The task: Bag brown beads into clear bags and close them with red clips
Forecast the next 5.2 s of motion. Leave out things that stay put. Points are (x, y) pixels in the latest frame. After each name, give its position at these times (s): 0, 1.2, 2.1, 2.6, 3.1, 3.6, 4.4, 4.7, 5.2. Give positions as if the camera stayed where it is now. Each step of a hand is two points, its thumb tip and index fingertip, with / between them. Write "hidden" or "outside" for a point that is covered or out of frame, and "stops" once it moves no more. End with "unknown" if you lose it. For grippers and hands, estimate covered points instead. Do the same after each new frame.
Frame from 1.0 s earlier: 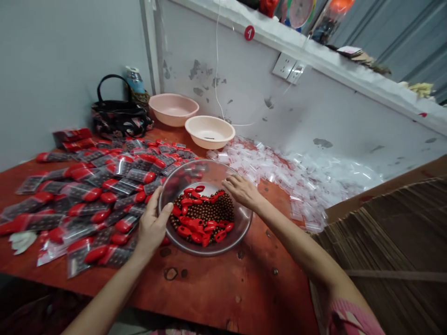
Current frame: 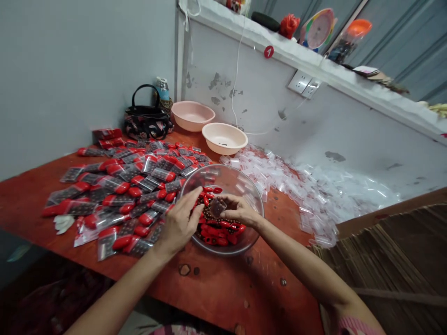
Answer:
red plastic clip: hidden hidden (233, 188) (226, 202) (223, 212) (221, 210) (214, 193) (213, 193) hidden
left hand: (203, 207)/(203, 187) (215, 203)/(214, 196) (216, 208)/(219, 200) (219, 213)/(223, 205) (219, 219)/(226, 217) (219, 218)/(224, 218) (213, 205)/(215, 198) (214, 202)/(214, 194) unknown
right hand: (222, 217)/(215, 199) (239, 201)/(238, 196) (234, 200)/(231, 192) (231, 212)/(228, 204) (230, 219)/(230, 218) (226, 219)/(221, 208) (214, 215)/(218, 187) (213, 212)/(216, 185) (276, 188)/(276, 182)

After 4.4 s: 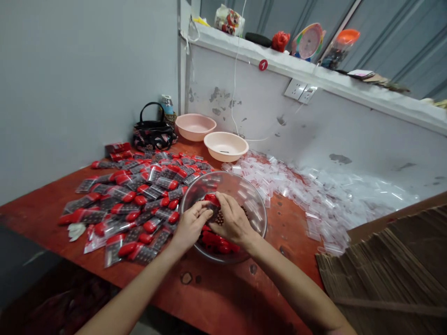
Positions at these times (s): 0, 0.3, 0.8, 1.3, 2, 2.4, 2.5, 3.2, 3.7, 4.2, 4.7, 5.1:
small clear bead bag: hidden hidden hidden (268, 199) (221, 205) (209, 215) (211, 214) (220, 207) (220, 208) (214, 205) (217, 214) (217, 207)
red plastic clip: hidden hidden hidden hidden hidden hidden hidden hidden hidden (227, 191) (225, 210) (240, 192)
right hand: (213, 220)/(215, 193) (211, 218)/(214, 191) (276, 193)/(277, 186) (264, 201)/(270, 198) (227, 210)/(226, 209) (214, 225)/(206, 214) (215, 222)/(209, 210) (236, 204)/(233, 196) (224, 199)/(222, 196) (232, 197)/(226, 190) (231, 216)/(223, 209) (240, 200)/(233, 199)

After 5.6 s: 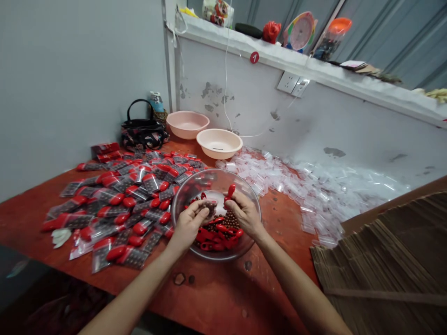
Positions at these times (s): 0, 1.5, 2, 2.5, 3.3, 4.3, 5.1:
small clear bead bag: (209, 207) (212, 214) (208, 214) (214, 215) (210, 213) (212, 211) (212, 207)
red plastic clip: (230, 194) (218, 207) (211, 206) (226, 198) (215, 203) (219, 206) (214, 197)
left hand: (209, 209)/(212, 202) (212, 220)/(217, 213) (211, 216)/(215, 208) (211, 215)/(214, 205) (210, 214)/(213, 206) (211, 212)/(215, 204) (212, 206)/(213, 201)
right hand: (227, 202)/(222, 196) (221, 220)/(218, 217) (216, 220)/(214, 206) (229, 210)/(223, 202) (222, 213)/(218, 208) (221, 218)/(216, 197) (210, 219)/(219, 188)

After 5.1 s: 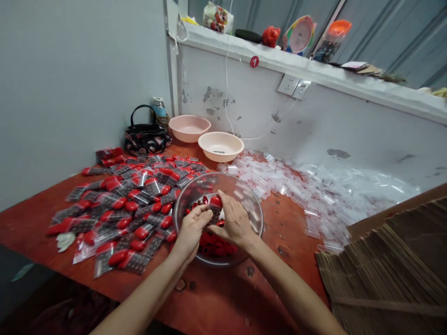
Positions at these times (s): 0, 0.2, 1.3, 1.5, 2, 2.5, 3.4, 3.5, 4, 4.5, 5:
small clear bead bag: hidden hidden (261, 192) (241, 195) (216, 218) (218, 218) (222, 215) (221, 215) (210, 209) stops
left hand: (214, 210)/(215, 205) (216, 212)/(216, 207) (184, 212)/(167, 194) (196, 231)/(175, 211) (197, 232)/(177, 212) (199, 226)/(191, 200) (220, 220)/(224, 209) (220, 219)/(223, 208) (212, 209)/(213, 201) (208, 208)/(212, 203) (210, 209)/(213, 207)
right hand: (211, 223)/(220, 191) (211, 224)/(220, 195) (262, 193)/(263, 186) (249, 200)/(242, 192) (223, 224)/(219, 224) (222, 229)/(214, 213) (230, 224)/(228, 217) (231, 222)/(230, 217) (227, 233)/(225, 227) (228, 211)/(227, 212) (230, 207)/(230, 203)

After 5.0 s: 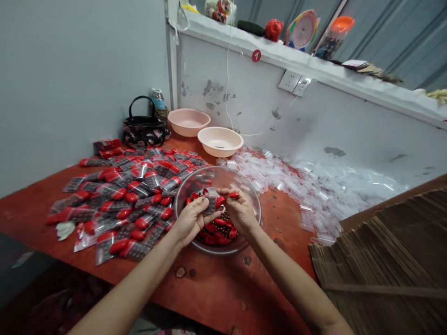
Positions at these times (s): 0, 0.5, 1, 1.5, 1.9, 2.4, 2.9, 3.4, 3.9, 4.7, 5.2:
small clear bead bag: (210, 200) (214, 204) (216, 207) (220, 211) (218, 211) (220, 211) (223, 210) (200, 189) hidden hidden hidden
small clear bead bag: hidden hidden hidden hidden hidden hidden hidden hidden hidden (225, 209) (211, 210)
red plastic clip: (225, 198) (225, 211) (235, 202) (228, 209) (225, 209) (229, 209) (229, 210) (203, 182) hidden hidden hidden
left hand: (210, 200)/(213, 199) (216, 206)/(220, 201) (216, 208)/(222, 202) (219, 213)/(224, 206) (220, 212)/(225, 205) (219, 215)/(226, 207) (223, 215)/(230, 206) (199, 191)/(195, 180) (178, 194)/(172, 179) (196, 221)/(179, 201) unknown
right hand: (229, 199)/(230, 195) (227, 203)/(221, 207) (236, 210)/(239, 201) (229, 217)/(226, 206) (228, 216)/(224, 206) (237, 208)/(229, 204) (233, 210)/(226, 207) (262, 182)/(259, 181) (255, 185)/(255, 183) (229, 211)/(228, 212) (212, 217)/(207, 206)

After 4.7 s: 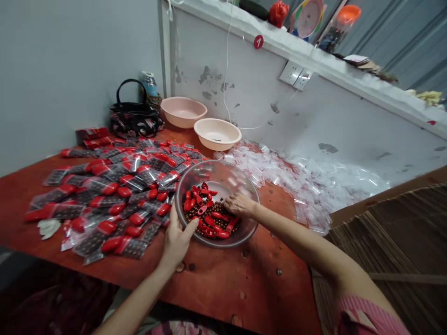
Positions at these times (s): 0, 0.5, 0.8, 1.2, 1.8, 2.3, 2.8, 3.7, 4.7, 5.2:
small clear bead bag: (223, 204) (211, 205) (213, 201) (211, 200) (216, 198) (195, 191) (208, 192) (215, 200) (222, 205) (219, 208)
red plastic clip: hidden (217, 202) (225, 197) (233, 177) hidden hidden hidden hidden hidden hidden
red plastic clip: hidden hidden hidden hidden hidden hidden hidden (222, 200) (228, 204) (230, 205)
right hand: (227, 205)/(226, 206) (212, 212)/(207, 201) (219, 212)/(211, 195) (232, 196)/(231, 182) (228, 199)/(228, 198) (219, 189)/(217, 188) (228, 207)/(224, 208) (225, 202)/(226, 204) (231, 210)/(226, 202) (242, 202)/(236, 196)

